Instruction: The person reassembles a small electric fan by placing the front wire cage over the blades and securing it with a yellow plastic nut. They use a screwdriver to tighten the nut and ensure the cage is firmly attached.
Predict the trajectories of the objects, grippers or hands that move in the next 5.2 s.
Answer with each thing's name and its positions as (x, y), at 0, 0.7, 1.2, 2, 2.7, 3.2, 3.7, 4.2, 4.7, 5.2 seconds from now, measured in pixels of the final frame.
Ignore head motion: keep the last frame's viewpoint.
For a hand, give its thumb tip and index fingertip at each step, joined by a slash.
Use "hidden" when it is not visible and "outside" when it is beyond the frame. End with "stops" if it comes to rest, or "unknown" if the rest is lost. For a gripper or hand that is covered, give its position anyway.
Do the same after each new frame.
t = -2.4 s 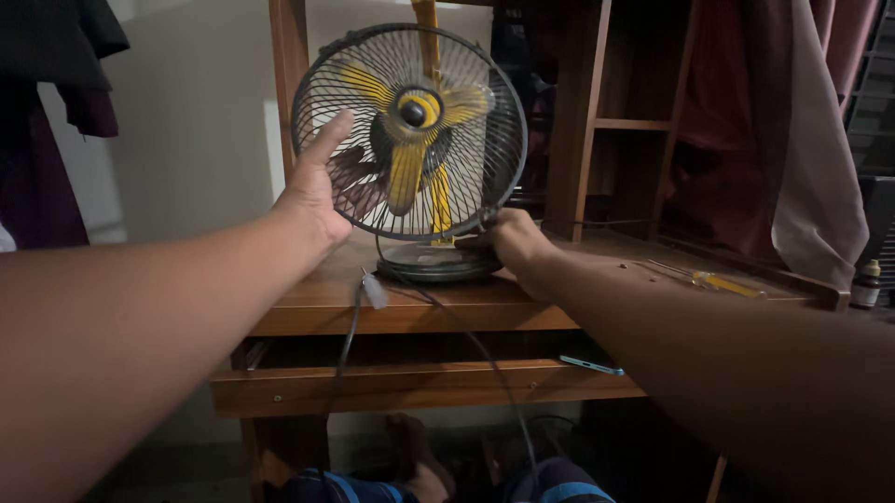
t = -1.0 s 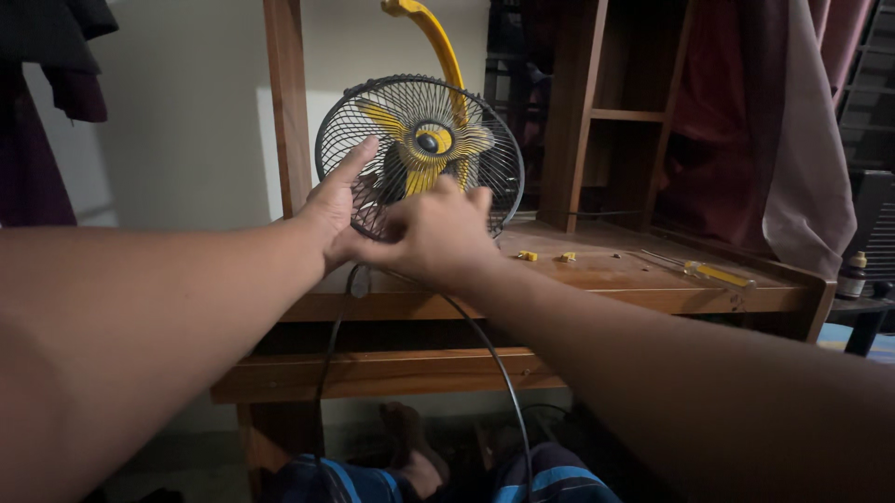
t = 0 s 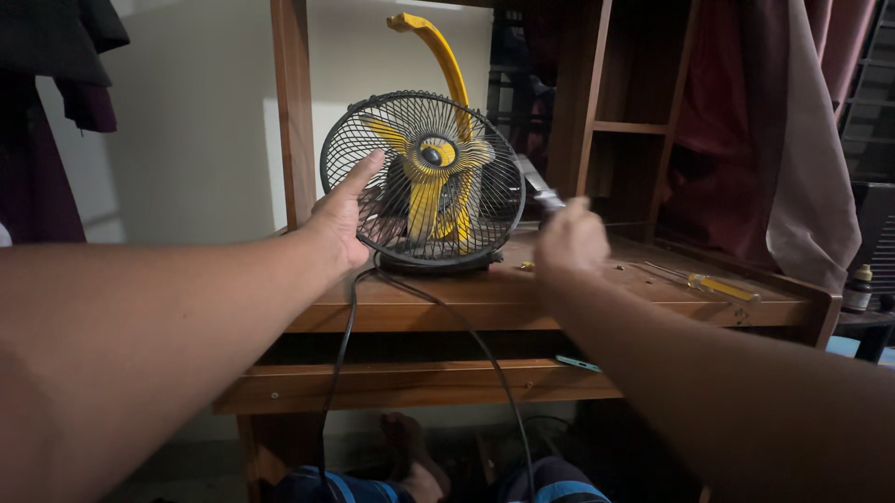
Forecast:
black wire fan cage with yellow blades: (424, 176) (424, 173) (415, 172) (443, 161) (448, 173) (441, 169) (443, 173) (442, 162) stops
fan stand with black base and curved yellow arm: (436, 258) (436, 258) (439, 253) (443, 266) (444, 274) stops
clear-handled screwdriver: (543, 193) (550, 286) stops
left hand: (377, 153)/(391, 180) (374, 155)/(393, 182) (357, 154)/(379, 168) (369, 128)/(393, 147) (381, 126)/(399, 155) (363, 89)/(394, 151) (299, 69)/(346, 121) (455, 37)/(472, 67) (478, 50)/(500, 61) (384, 40)/(405, 53)
right hand: (557, 204)/(566, 217) (542, 181)/(546, 215) (488, 232)/(481, 238) (493, 266)/(474, 254) (546, 89)/(516, 131) (505, 91)/(509, 126) (504, 90)/(509, 126) (510, 81)/(513, 112) (512, 76)/(519, 103) (511, 73)/(519, 101)

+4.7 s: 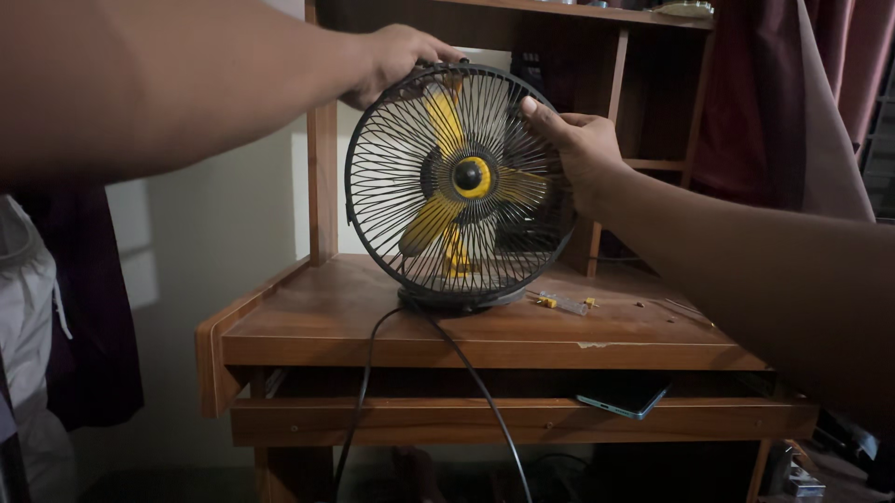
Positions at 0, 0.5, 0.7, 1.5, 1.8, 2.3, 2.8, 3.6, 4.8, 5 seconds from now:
black wire fan cage with yellow blades: (461, 183) (461, 179) (466, 177) (453, 184) (449, 196) (449, 194) (456, 147) (469, 143) (461, 159) (456, 161)
left hand: (497, 82)/(517, 92) (411, 73)/(429, 85) (408, 81)/(430, 100) (370, 61)/(383, 72) (402, 47)/(397, 57) (350, 92)/(390, 141) (408, 103)/(388, 120) (400, 26)/(417, 68) (382, 41)/(252, 79) (398, 38)/(314, 103)
right hand: (528, 105)/(533, 131) (527, 103)/(533, 129) (532, 100)/(535, 129) (526, 106)/(525, 138) (523, 112)/(521, 145) (526, 117)/(523, 149) (553, 61)/(530, 99) (549, 68)/(538, 104) (534, 81)/(531, 115) (532, 83)/(528, 116)

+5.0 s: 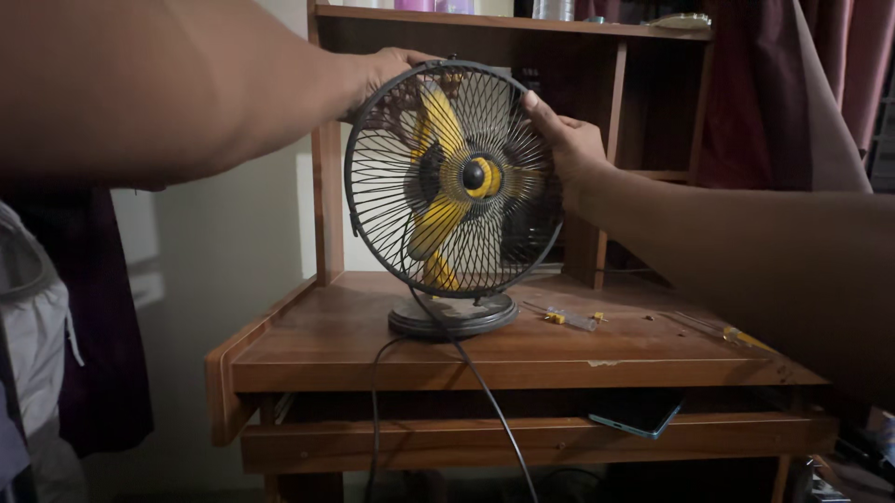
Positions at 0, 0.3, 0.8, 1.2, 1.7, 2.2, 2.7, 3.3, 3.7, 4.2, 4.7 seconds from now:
black wire fan cage with yellow blades: (456, 177) (458, 180) (459, 187) (459, 192) (457, 195) stops
fan stand with black base and curved yellow arm: (453, 314) (455, 314) (455, 315) (457, 324) stops
small yellow plastic nut: (555, 319) (555, 319) (555, 319) (555, 319) (555, 319) (555, 319) (555, 319) (555, 319) (555, 319) (555, 319) (524, 238)
left hand: (396, 65)/(315, 128) (382, 79)/(304, 121) (364, 81)/(308, 109) (412, 74)/(395, 93) (440, 88)/(439, 91) (446, 85)/(445, 79) (447, 39)/(441, 87) (472, 92)/(450, 107) (469, 90)/(457, 111) (457, 84)/(443, 104) (454, 86)/(447, 104)
right hand: (528, 99)/(526, 131) (527, 101)/(524, 132) (526, 105)/(524, 140) (527, 103)/(524, 136) (529, 101)/(523, 134) (528, 103)/(521, 139) (526, 106)/(520, 141) (532, 115)/(523, 147) (549, 121)/(528, 151) (578, 209)/(548, 228) (550, 312)/(545, 315)

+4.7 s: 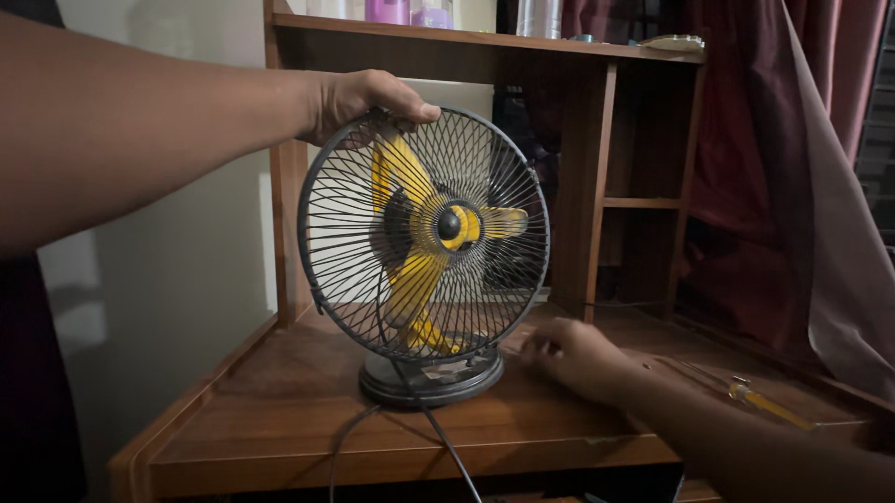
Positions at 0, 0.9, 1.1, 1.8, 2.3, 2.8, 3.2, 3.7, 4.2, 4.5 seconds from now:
small yellow plastic nut: (511, 286) (428, 90) (418, 89) stops
left hand: (429, 111)/(421, 130) (431, 115)/(422, 122) (431, 116)/(426, 123) (433, 118)/(434, 125) (432, 122)/(434, 129) (433, 121)/(449, 126) (438, 124)/(438, 128) (439, 126)/(437, 135) stops
right hand: (533, 348)/(527, 350) (434, 98)/(430, 88) (428, 100)/(421, 87) (431, 100)/(425, 86) (433, 98)/(426, 86) (434, 99)/(427, 82) (436, 100)/(426, 87) stops

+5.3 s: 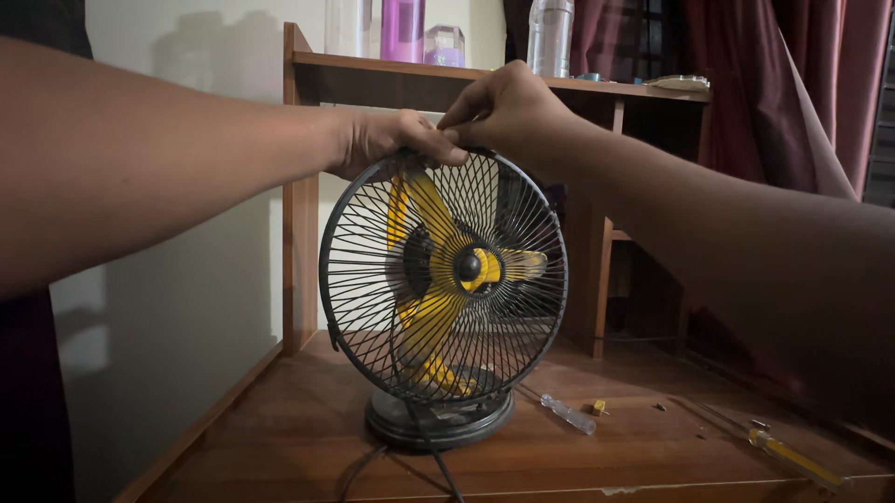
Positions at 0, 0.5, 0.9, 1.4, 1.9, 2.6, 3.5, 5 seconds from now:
left hand: (455, 156)/(454, 159) (452, 154)/(460, 157) (459, 155)/(484, 159) (465, 154)/(475, 161) (448, 139)/(467, 153) (445, 120)/(450, 155) (456, 177)/(462, 171) (450, 173)/(458, 171)
right hand: (452, 138)/(450, 129) (447, 128)/(447, 130) (459, 124)/(457, 143) (456, 130)/(450, 145) (457, 127)/(455, 144) (452, 128)/(455, 162) (450, 129)/(450, 147) (449, 141)/(450, 132)

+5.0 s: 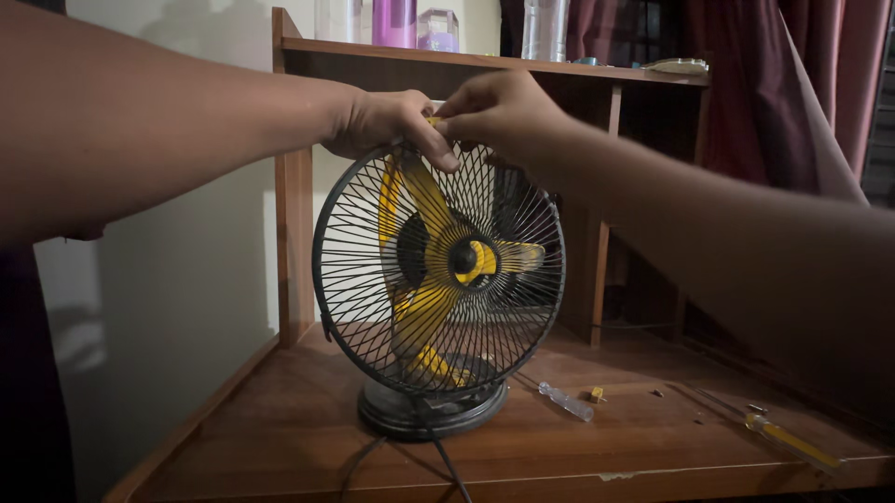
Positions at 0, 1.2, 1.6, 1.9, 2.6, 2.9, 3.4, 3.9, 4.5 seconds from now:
clear-handled screwdriver: (561, 400) (561, 400) (561, 400) (561, 400) (571, 241) (512, 155) (464, 126) (469, 127) (494, 118)
left hand: (447, 163)/(455, 161) (444, 166)/(461, 156) (443, 167)/(442, 169) (443, 168)/(433, 162) (442, 166)/(443, 168) (443, 166)/(445, 166) (444, 168)/(433, 161) (444, 172)/(434, 166) (443, 171)/(439, 172)
right hand: (446, 131)/(446, 121) (436, 127)/(445, 118) (530, 159)/(530, 152) (577, 284)/(569, 299) (569, 254)/(563, 252) (518, 163)/(507, 144) (492, 137)/(476, 130) (488, 127)/(472, 126) (489, 112)/(484, 113)

